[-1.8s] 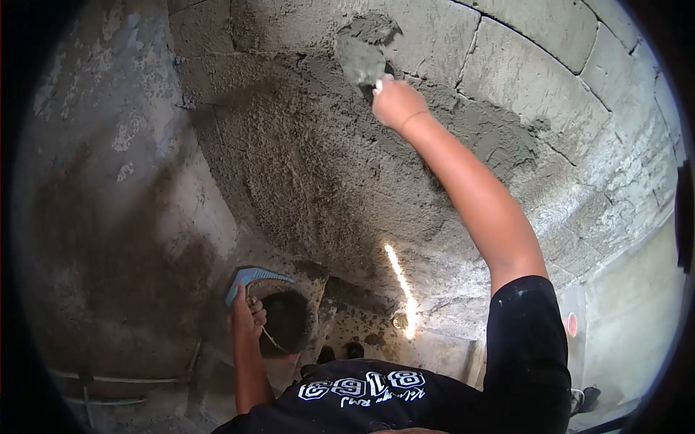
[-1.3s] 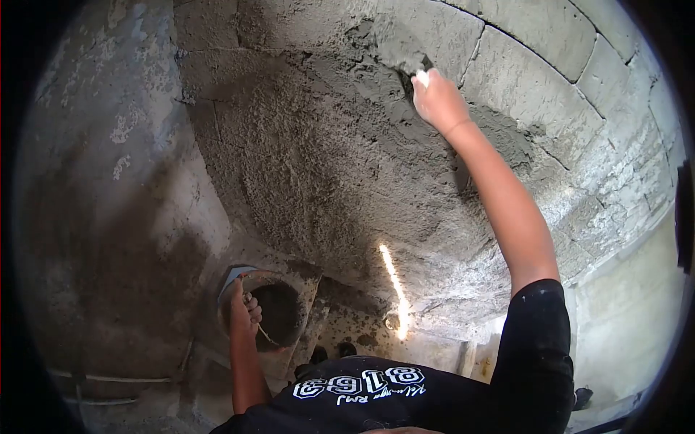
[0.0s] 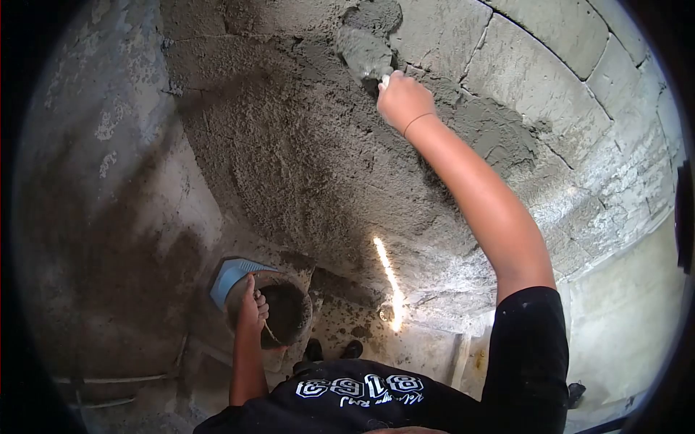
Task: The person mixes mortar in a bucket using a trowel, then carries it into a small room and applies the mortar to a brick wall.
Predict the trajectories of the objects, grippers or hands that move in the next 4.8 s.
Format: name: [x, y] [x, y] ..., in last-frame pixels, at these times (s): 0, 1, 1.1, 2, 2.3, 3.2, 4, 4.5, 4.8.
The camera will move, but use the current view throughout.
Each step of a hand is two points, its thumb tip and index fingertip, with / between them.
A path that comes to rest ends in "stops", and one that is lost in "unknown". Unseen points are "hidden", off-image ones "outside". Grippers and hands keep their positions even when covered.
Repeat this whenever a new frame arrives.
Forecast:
trowel with pale wooden handle: [370, 61] [431, 43] [444, 54] [427, 42] [457, 75] [460, 78] [359, 49] [406, 40] [469, 74]
mortar bucket with rope handle: [271, 310] [283, 306] [284, 307] [288, 309] [287, 312] [286, 314] [291, 316] [298, 317] [297, 310]
left hand: [245, 276]/[256, 296] [266, 277]/[272, 298] [265, 277]/[272, 297] [271, 278]/[277, 298] [272, 280]/[277, 299] [272, 280]/[277, 299] [278, 282]/[282, 301] [284, 284]/[288, 304] [288, 277]/[289, 297]
right hand: [382, 85]/[396, 85] [447, 67]/[458, 68] [461, 82]/[471, 82] [449, 67]/[453, 67] [477, 97]/[489, 97] [482, 100]/[494, 101] [378, 76]/[381, 77] [417, 64]/[429, 65] [471, 104]/[483, 109]

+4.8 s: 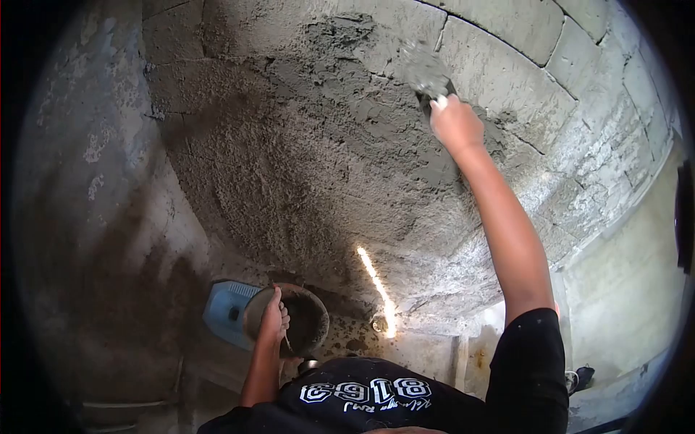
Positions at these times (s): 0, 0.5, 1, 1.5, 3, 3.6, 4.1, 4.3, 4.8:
trowel with pale wooden handle: [428, 76] [357, 49] [408, 82] [366, 28] [367, 49] [366, 56] [406, 76] [425, 78] [361, 62]
left hand: [275, 289]/[278, 308] [269, 287]/[274, 306] [263, 288]/[269, 306] [262, 286]/[267, 305] [261, 285]/[264, 303] [267, 289]/[272, 307] [261, 291]/[268, 309] stops
right hand: [433, 103]/[445, 106] [370, 69]/[382, 69] [426, 107]/[440, 110] [386, 50]/[394, 50] [392, 74]/[409, 77] [393, 70]/[398, 70] [429, 91]/[435, 92] [443, 95]/[455, 96] [391, 73]/[396, 73]

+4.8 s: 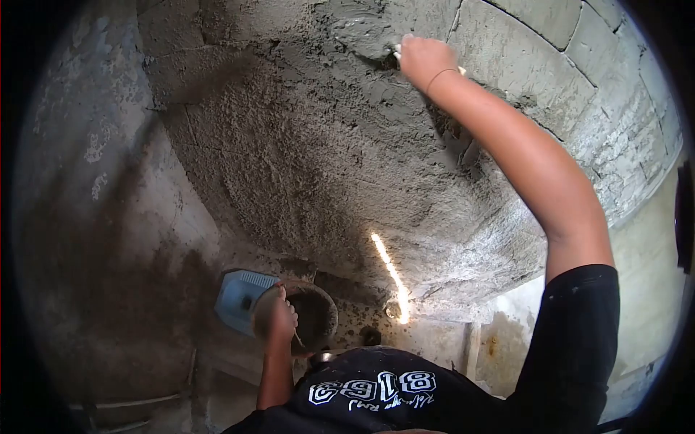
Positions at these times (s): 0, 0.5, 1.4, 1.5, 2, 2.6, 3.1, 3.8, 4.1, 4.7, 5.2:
trowel with pale wooden handle: [374, 41] [416, 47] [397, 20] [406, 25] [424, 33] [432, 12] [433, 30] [456, 61] [466, 20] [465, 35] [470, 62]
mortar bucket with rope handle: [294, 317] [298, 314] [288, 316] [290, 314] [296, 313] [305, 299] [317, 293] [309, 301] [307, 305] [314, 306] [308, 312]
left hand: [277, 287]/[285, 304] [283, 285]/[289, 302] [275, 288]/[279, 304] [274, 286]/[279, 305] [285, 283]/[287, 301] [299, 269]/[299, 287] [306, 266]/[308, 284] [302, 269]/[304, 289] [300, 274]/[302, 292] [303, 277]/[305, 296] [298, 278]/[300, 297]
right hand: [407, 52]/[412, 52] [449, 59]/[453, 59] [418, 39]/[438, 39] [422, 44]/[439, 43] [441, 52]/[458, 52] [435, 33]/[451, 41] [433, 54]/[446, 65] [458, 84]/[472, 96] [463, 40]/[475, 56] [468, 60]/[487, 61] [467, 82]/[472, 94]

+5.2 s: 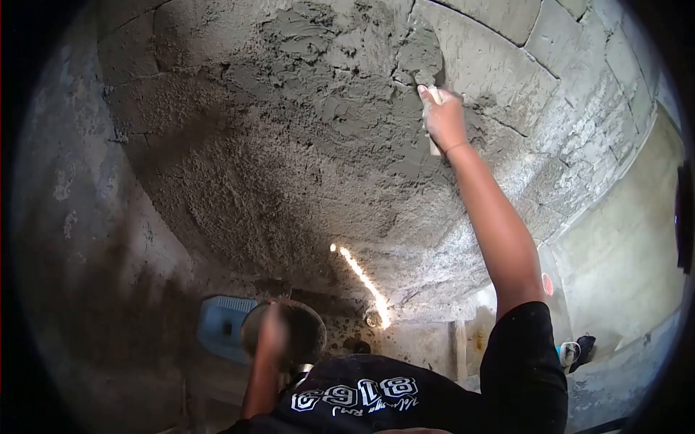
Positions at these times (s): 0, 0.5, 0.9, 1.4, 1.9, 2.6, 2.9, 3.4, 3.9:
trowel with pale wooden handle: [424, 68] [332, 254] [358, 291] [374, 265] [362, 287] [364, 298] [357, 312] [341, 335] [316, 324]
mortar bucket with rope handle: [285, 335] [277, 301] [298, 282] [323, 277] [336, 284] [342, 292] [342, 293] [332, 307] [318, 300]
left hand: [271, 303]/[275, 321] [245, 272]/[259, 296] [254, 238]/[273, 259] [283, 233]/[303, 255] [325, 242]/[336, 255] [349, 260]/[357, 272] [343, 264]/[350, 276] [366, 274]/[370, 288] [324, 277]/[334, 289]
right hand: [420, 90]/[426, 101] [360, 280]/[362, 273] [378, 309]/[378, 298] [395, 279]/[396, 270] [381, 289]/[382, 291] [376, 296]/[378, 297] [369, 314]/[368, 313] [360, 335]/[352, 340] [343, 325]/[336, 327]

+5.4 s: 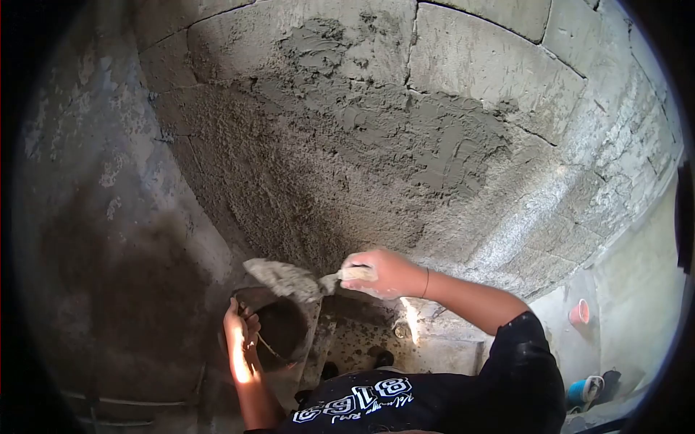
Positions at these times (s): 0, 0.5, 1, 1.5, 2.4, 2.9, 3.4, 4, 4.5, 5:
trowel with pale wooden handle: [304, 283] [381, 62] [362, 79] [379, 56] [376, 53] [373, 80] [394, 49] [371, 91] [377, 46] [363, 79]
mortar bucket with rope handle: [269, 328] [268, 323] [299, 315] [296, 317] [295, 318] [302, 315] [298, 312] [302, 310] [303, 315] [309, 310]
left hand: [231, 295]/[243, 305] [221, 296]/[232, 303] [259, 285]/[269, 296] [280, 283]/[285, 296] [279, 284]/[285, 295] [290, 281]/[294, 293] [290, 278]/[294, 290] [290, 276]/[294, 289] [297, 280]/[299, 292] [297, 278]/[300, 290]
right hand: [346, 286]/[349, 275] [397, 88]/[371, 91] [389, 123]/[386, 119] [384, 84]/[395, 81] [382, 85]/[394, 86] [381, 109]/[394, 106] [393, 74]/[406, 78] [379, 123]/[391, 120] [381, 72]/[396, 73] [368, 106]/[381, 108]

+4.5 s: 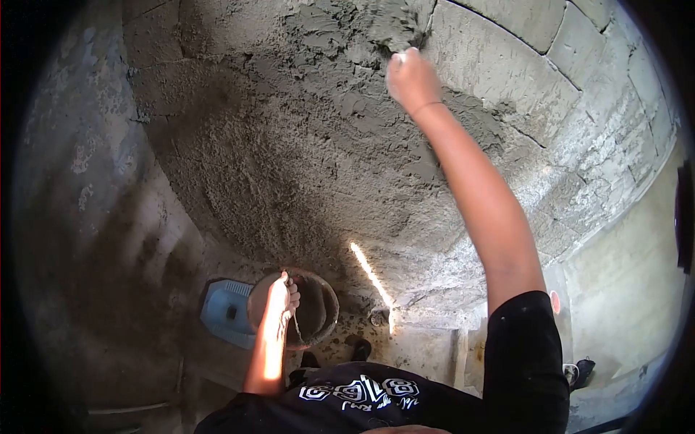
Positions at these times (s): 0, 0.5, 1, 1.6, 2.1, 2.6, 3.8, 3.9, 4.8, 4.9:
trowel with pale wooden handle: [393, 35] [372, 66] [354, 202] [328, 288] [345, 290] [330, 295] [338, 326] [336, 334] [318, 328] [315, 328]
mortar bucket with rope handle: [293, 308] [299, 302] [296, 305] [293, 297] [315, 288] [312, 295] [304, 318] [304, 317] [293, 311] [292, 312]
left hand: [285, 271]/[288, 284] [285, 269]/[289, 282] [279, 268]/[286, 285] [264, 260]/[280, 280] [288, 259]/[303, 277] [295, 265]/[307, 282] [312, 284]/[322, 300] [315, 286]/[325, 298] [293, 281]/[300, 297] [285, 281]/[291, 300]
right hand: [394, 61]/[407, 63] [375, 93]/[386, 97] [375, 231]/[384, 220] [350, 310]/[350, 301] [371, 309]/[365, 297] [358, 306]/[363, 301] [335, 293]/[319, 292] [319, 287]/[308, 285] [328, 316]/[332, 314] [329, 315]/[334, 312]

